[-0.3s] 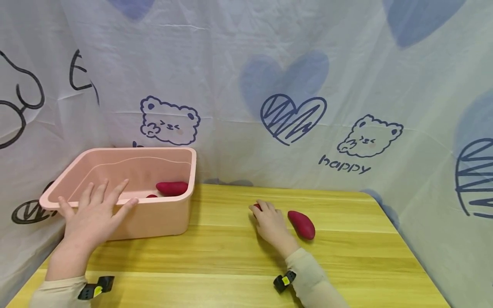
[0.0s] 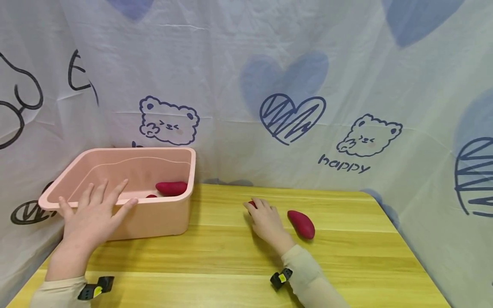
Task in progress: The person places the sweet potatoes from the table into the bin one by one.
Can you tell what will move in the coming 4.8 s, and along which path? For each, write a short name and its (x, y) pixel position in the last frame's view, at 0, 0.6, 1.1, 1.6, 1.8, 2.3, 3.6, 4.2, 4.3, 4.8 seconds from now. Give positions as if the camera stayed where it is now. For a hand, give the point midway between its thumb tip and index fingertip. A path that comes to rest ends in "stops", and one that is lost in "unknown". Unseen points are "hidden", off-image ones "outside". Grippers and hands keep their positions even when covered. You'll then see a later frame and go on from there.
dark red sweet potato: (259, 210) (248, 202) (235, 191) (225, 180) (220, 176) (205, 168) (171, 161) (166, 167) (167, 169) hidden
right hand: (246, 206) (236, 198) (225, 189) (215, 178) (211, 175) (197, 167) (165, 161) (158, 169) stops

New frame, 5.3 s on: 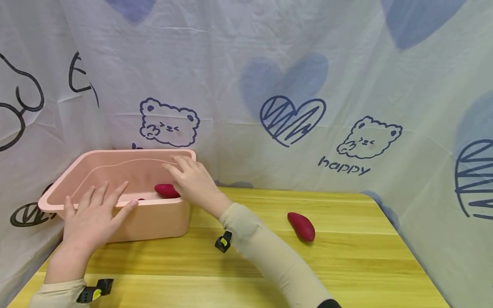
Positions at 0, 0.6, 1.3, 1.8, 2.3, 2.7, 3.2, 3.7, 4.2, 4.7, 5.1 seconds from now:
dark red sweet potato: (301, 227) (301, 227) (301, 227) (301, 227) (301, 227) (301, 227) (301, 227) (301, 227) (297, 225) (284, 216) (271, 209)
right hand: (171, 171) (194, 168) (219, 174) (235, 186) (252, 196) (263, 202) (276, 210) (285, 217) (287, 216) (273, 206) (263, 202)

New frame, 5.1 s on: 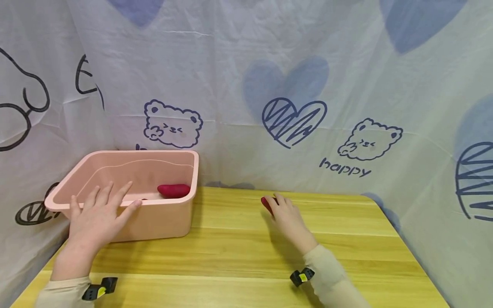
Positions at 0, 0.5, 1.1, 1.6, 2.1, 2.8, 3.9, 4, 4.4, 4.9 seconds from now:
dark red sweet potato: (273, 209) (254, 200) (233, 190) (215, 180) (196, 169) (169, 167) (160, 197) (160, 197) hidden hidden
right hand: (265, 202) (249, 194) (230, 187) (214, 178) (196, 169) (172, 167) (166, 171) stops

